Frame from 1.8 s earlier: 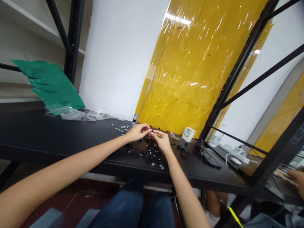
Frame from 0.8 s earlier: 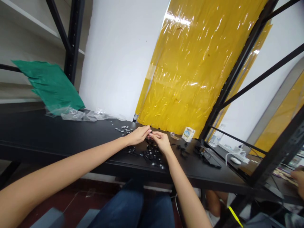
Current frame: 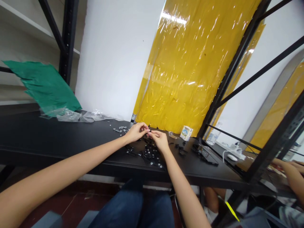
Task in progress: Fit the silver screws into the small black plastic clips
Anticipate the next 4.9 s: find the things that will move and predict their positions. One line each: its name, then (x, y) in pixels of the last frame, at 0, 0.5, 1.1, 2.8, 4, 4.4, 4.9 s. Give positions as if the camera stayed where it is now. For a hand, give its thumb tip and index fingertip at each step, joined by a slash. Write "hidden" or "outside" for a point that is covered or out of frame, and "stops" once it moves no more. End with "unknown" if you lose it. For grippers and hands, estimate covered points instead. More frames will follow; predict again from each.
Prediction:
left hand: (150, 131)/(148, 131) (148, 127)/(147, 131) (149, 129)/(148, 129) (122, 111)/(124, 110) (149, 132)/(148, 134) (149, 132)/(149, 136) (149, 131)/(149, 132)
right hand: (149, 133)/(148, 132) (148, 134)/(148, 132) (149, 133)/(149, 131) (177, 129)/(171, 127) (150, 134)/(150, 130) (150, 132)/(151, 130) (151, 132)/(150, 131)

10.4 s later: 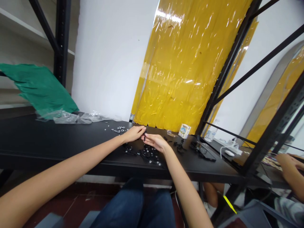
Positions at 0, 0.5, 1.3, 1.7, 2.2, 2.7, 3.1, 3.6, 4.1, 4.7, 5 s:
small black plastic clip: (145, 135) (144, 137) (145, 136) (144, 135) (144, 137) (144, 136) (144, 137) (145, 134) (146, 136) (140, 119) (146, 128)
left hand: (148, 129)/(143, 135) (148, 130)/(142, 136) (148, 129)/(142, 135) (147, 127)/(139, 137) (147, 130)/(142, 135) (146, 127)/(140, 136) (147, 130)/(141, 135) (133, 117)/(132, 126) (149, 132)/(147, 135) (140, 117)/(140, 121) (145, 125)/(146, 126)
right hand: (145, 135)/(143, 135) (145, 135)/(143, 136) (145, 135)/(143, 136) (145, 135)/(143, 136) (145, 135)/(143, 136) (145, 135)/(143, 136) (145, 135)/(143, 136) (147, 134)/(145, 134) (147, 134)/(145, 135) (155, 126)/(146, 130) (150, 129)/(146, 130)

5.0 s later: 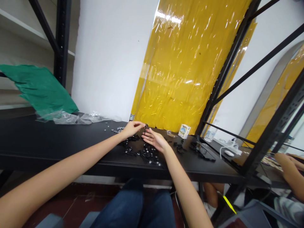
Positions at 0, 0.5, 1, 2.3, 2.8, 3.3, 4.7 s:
left hand: (145, 125)/(145, 127) (134, 131)/(132, 133) (131, 136)/(131, 136) (146, 133)/(145, 131) (146, 130)/(145, 131) stops
right hand: (150, 130)/(146, 130) (171, 127)/(168, 126) (167, 126)/(164, 124) (145, 134)/(146, 132) (147, 132)/(147, 129) (146, 133)/(146, 131) (146, 132)/(145, 131)

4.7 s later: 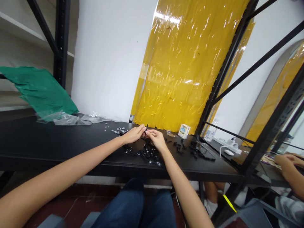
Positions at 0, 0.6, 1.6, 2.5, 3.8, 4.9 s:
left hand: (146, 128)/(144, 133) (146, 129)/(145, 132) (146, 129)/(145, 132) (146, 128)/(145, 131) (146, 129)/(144, 132) (130, 115)/(132, 122)

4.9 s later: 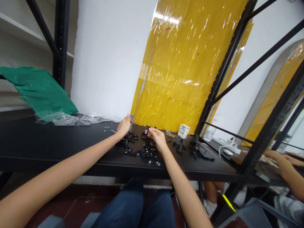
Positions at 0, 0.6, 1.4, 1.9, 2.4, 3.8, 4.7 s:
small black plastic clip: (147, 130) (143, 136) hidden hidden hidden hidden hidden
pile of black plastic clips and screws: (149, 150) (149, 150) (149, 150) (149, 150) (149, 150) (142, 144) (145, 142)
left hand: (130, 115)/(132, 122) (140, 133)/(145, 137) (138, 148)/(137, 146) (134, 142)/(136, 144) (120, 134)/(122, 133) (146, 134)/(143, 132) (144, 131)/(142, 131)
right hand: (149, 129)/(148, 129) (144, 138)/(142, 137) (174, 130)/(176, 130) (158, 126)/(158, 124) (160, 145)/(157, 142) (147, 146)/(147, 140) (157, 152)/(148, 155)

